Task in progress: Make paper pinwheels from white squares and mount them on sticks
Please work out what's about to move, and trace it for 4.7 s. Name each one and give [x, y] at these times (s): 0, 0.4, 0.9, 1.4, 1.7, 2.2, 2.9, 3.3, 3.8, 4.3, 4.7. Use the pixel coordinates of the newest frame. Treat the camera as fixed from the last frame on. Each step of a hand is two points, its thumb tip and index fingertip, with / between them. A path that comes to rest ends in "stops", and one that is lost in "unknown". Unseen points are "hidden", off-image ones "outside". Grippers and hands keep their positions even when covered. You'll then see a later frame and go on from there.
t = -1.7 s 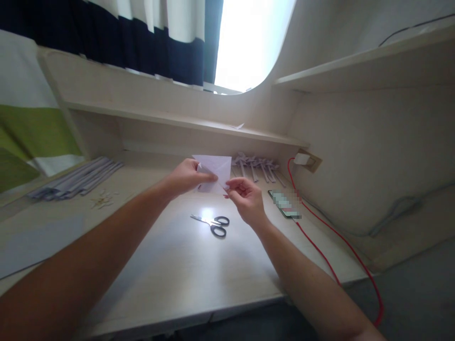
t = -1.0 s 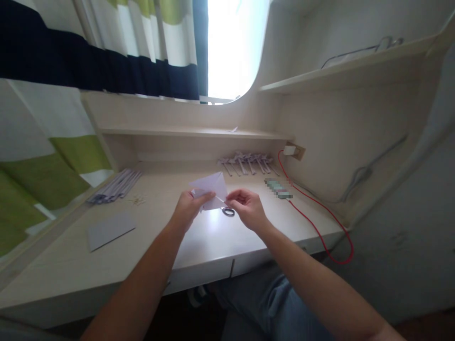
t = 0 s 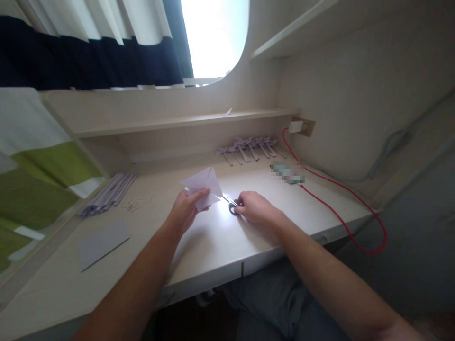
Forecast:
white paper square with diagonal cuts: [204, 188] [207, 188] [205, 189] [204, 187] [205, 188] [205, 188] [205, 188] [206, 188] [206, 188] [206, 190] [216, 198]
black-handled scissors: [232, 203] [241, 204] [251, 210] [241, 217] [242, 217] [242, 217] [243, 218] [242, 218] [243, 217] [247, 209] [247, 204]
left hand: [213, 189]/[209, 186] [215, 192]/[211, 189] [213, 191]/[210, 187] [212, 190]/[208, 187] [213, 191]/[209, 187] [214, 192]/[211, 189] [214, 191]/[211, 190] [213, 191]/[210, 189] [213, 191]/[210, 189] [214, 193]/[211, 189] [220, 202]/[220, 199]
right hand: [236, 210]/[238, 209] [246, 212]/[252, 216] [249, 218]/[257, 222] [238, 230]/[244, 229] [238, 231]/[245, 231] [238, 231]/[245, 231] [239, 231]/[246, 231] [238, 230]/[249, 232] [239, 228]/[252, 230] [242, 218]/[254, 218] [247, 213]/[250, 211]

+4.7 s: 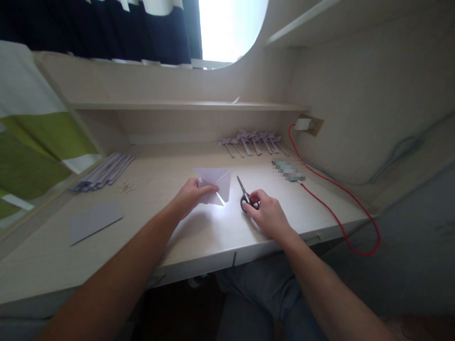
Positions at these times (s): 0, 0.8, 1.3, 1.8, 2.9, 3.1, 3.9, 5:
white paper square with diagonal cuts: [215, 186] [223, 202] [220, 188] [215, 184] [217, 188] [218, 188] [217, 186] [208, 177]
black-handled scissors: [246, 195] [243, 209] [243, 209] [243, 209] [243, 209] [243, 209] [243, 209] [249, 207]
left hand: [220, 189]/[219, 187] [225, 201]/[221, 204] [225, 192]/[223, 189] [221, 188]/[220, 182] [223, 192]/[220, 189] [223, 193]/[220, 191] [223, 190]/[220, 187] [214, 179]/[211, 174]
right hand: [245, 204]/[248, 202] [230, 193]/[233, 199] [231, 192]/[233, 198] [238, 199]/[236, 192] [232, 201]/[232, 199] [232, 201]/[234, 199] [236, 198]/[238, 196] [255, 212]/[257, 213]

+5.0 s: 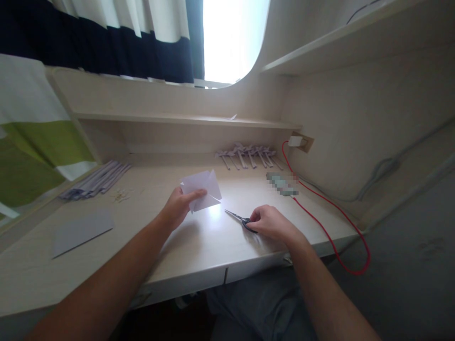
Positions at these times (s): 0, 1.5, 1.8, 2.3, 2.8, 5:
white paper square with diagonal cuts: [203, 189] [194, 185] [194, 185] [192, 184] [201, 191] [85, 163]
black-handled scissors: [242, 221] [231, 217] [231, 217] [231, 217] [230, 211] [232, 210]
left hand: [209, 192]/[206, 187] [201, 188]/[199, 180] [201, 188]/[199, 180] [200, 186]/[196, 179] [205, 193]/[204, 189] [84, 165]/[85, 167]
right hand: [248, 226]/[250, 227] [226, 226]/[230, 228] [226, 226]/[230, 229] [225, 225]/[232, 227] [235, 210]/[238, 212] [110, 199]/[115, 196]

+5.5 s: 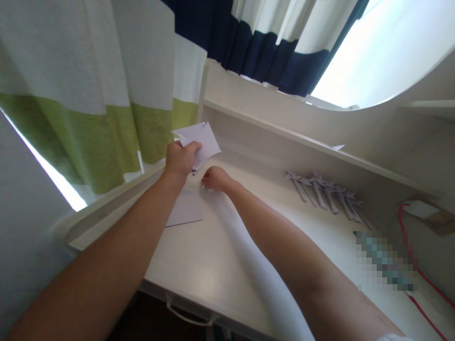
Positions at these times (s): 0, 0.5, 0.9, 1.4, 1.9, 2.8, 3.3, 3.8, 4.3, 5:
white paper square with diagonal cuts: [200, 143] [202, 145] [202, 146] [207, 154] [320, 189] outside outside outside outside outside
small wooden pin stick: hidden hidden [205, 184] hidden hidden hidden hidden hidden outside outside
left hand: [201, 144]/[200, 142] [203, 146]/[202, 146] [203, 148]/[202, 147] [209, 157]/[206, 157] [328, 195]/[310, 190] outside outside outside outside outside
right hand: [202, 182]/[204, 176] [202, 185]/[204, 180] [204, 181]/[207, 178] [228, 183]/[228, 183] [367, 223]/[361, 217] outside outside outside outside outside

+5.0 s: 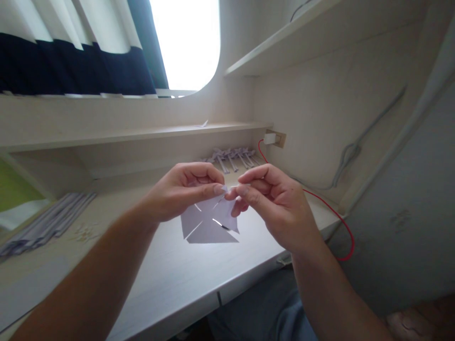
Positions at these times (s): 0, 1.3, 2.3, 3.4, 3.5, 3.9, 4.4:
white paper square with diagonal cuts: [210, 216] [199, 229] [198, 231] [215, 216] [215, 215] [217, 212] [210, 212]
right hand: [236, 187]/[240, 185] [231, 201]/[236, 199] [230, 199]/[235, 192] [228, 186]/[231, 183] [227, 187]/[230, 184] [232, 189]/[228, 187] [227, 190]/[229, 189]

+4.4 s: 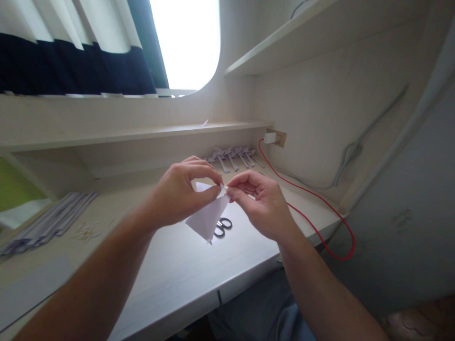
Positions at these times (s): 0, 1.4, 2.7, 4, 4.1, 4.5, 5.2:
white paper square with diagonal cuts: [208, 212] [213, 189] [224, 175] [225, 171] [226, 171] [225, 179] [222, 186]
left hand: [221, 187]/[225, 188] [216, 176]/[216, 169] [223, 184]/[226, 181] [225, 191]/[226, 180] [225, 191]/[227, 181] [224, 190]/[226, 172] [220, 188]/[229, 183]
right hand: [226, 190]/[227, 189] [235, 184]/[235, 179] [234, 186]/[232, 182] [234, 191]/[229, 189] [234, 192]/[229, 189] [232, 194]/[229, 190] [231, 193]/[233, 190]

